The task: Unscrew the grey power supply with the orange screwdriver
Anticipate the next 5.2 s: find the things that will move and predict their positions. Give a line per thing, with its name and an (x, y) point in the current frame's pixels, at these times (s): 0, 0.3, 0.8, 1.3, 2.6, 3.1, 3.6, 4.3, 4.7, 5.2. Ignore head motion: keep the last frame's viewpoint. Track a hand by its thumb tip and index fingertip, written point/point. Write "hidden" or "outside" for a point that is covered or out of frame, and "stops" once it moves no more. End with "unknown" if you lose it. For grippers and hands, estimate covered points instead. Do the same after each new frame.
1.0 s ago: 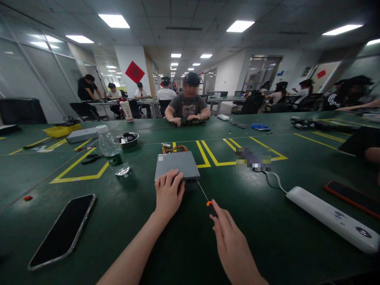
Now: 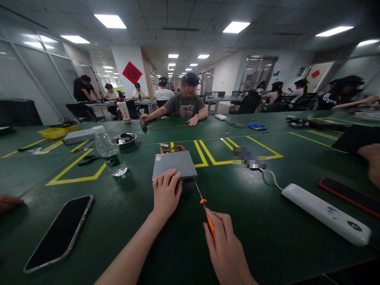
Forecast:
right hand: (208, 226)/(205, 210) (209, 223)/(210, 207) (214, 220)/(211, 209) (216, 224)/(211, 206) (214, 224)/(210, 207) (210, 227)/(208, 210) (211, 225)/(209, 207) (206, 244)/(203, 232) (212, 243)/(199, 229) (212, 246)/(200, 226)

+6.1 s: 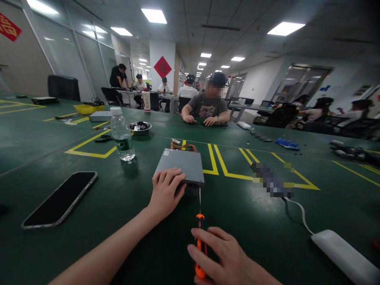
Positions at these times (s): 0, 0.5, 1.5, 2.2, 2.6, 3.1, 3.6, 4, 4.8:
orange and black screwdriver: (201, 223) (199, 222) (198, 224) (198, 224) (197, 224) (190, 227) (188, 223) stops
right hand: (197, 280)/(191, 250) (197, 278)/(188, 252) (192, 277)/(188, 252) (191, 277)/(194, 257) (189, 273)/(190, 260) (184, 284)/(187, 266) (185, 276)/(185, 260) (183, 282)/(175, 255) (181, 273)/(185, 260)

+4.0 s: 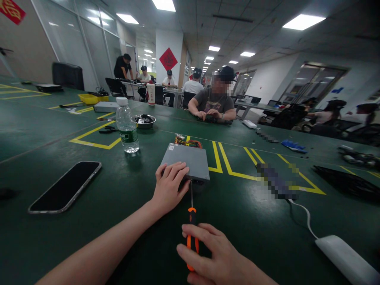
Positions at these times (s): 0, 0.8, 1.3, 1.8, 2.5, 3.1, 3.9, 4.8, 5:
right hand: (187, 278)/(180, 250) (185, 268)/(189, 256) (188, 269)/(190, 255) (186, 267)/(186, 256) (186, 270)/(176, 247) (184, 267)/(182, 252) (180, 272)/(176, 248) (182, 273)/(173, 247) (185, 272)/(184, 254)

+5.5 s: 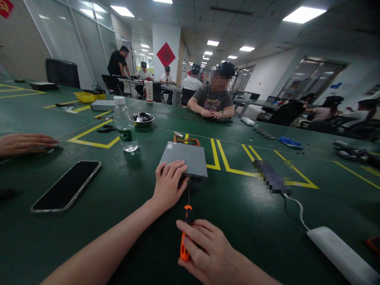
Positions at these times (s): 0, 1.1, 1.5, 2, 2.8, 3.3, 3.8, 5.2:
orange and black screwdriver: (188, 214) (209, 216) (207, 214) (204, 216) (209, 215) (205, 216) (203, 218) (207, 216)
right hand: (182, 262)/(182, 246) (213, 262)/(207, 241) (208, 264)/(202, 237) (201, 272)/(201, 242) (204, 261)/(206, 239) (203, 263)/(200, 242) (205, 256)/(201, 236) (205, 235)/(207, 217)

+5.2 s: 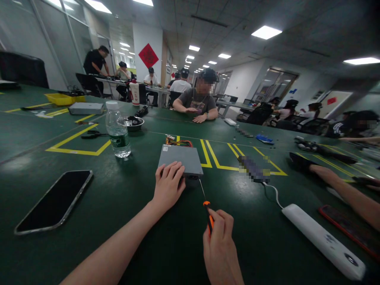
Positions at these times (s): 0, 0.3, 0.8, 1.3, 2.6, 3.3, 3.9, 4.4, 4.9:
orange and black screwdriver: (208, 208) (208, 209) (211, 207) (204, 207) (211, 207) (202, 207) (202, 204) (191, 208) (201, 205)
right hand: (209, 223)/(207, 209) (211, 216)/(207, 213) (212, 223)/(211, 204) (202, 220)/(203, 208) (212, 220)/(211, 211) (207, 221)/(203, 212) (205, 218)/(202, 208) (198, 220)/(192, 214) (206, 219)/(201, 210)

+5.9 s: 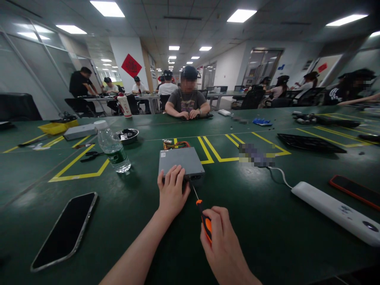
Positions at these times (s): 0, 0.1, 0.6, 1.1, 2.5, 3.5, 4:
right hand: (205, 222)/(202, 212) (206, 223)/(203, 213) (204, 223)/(202, 216) (207, 216)/(204, 218) (201, 209)/(199, 213) (201, 206)/(194, 211) (201, 206)/(196, 210)

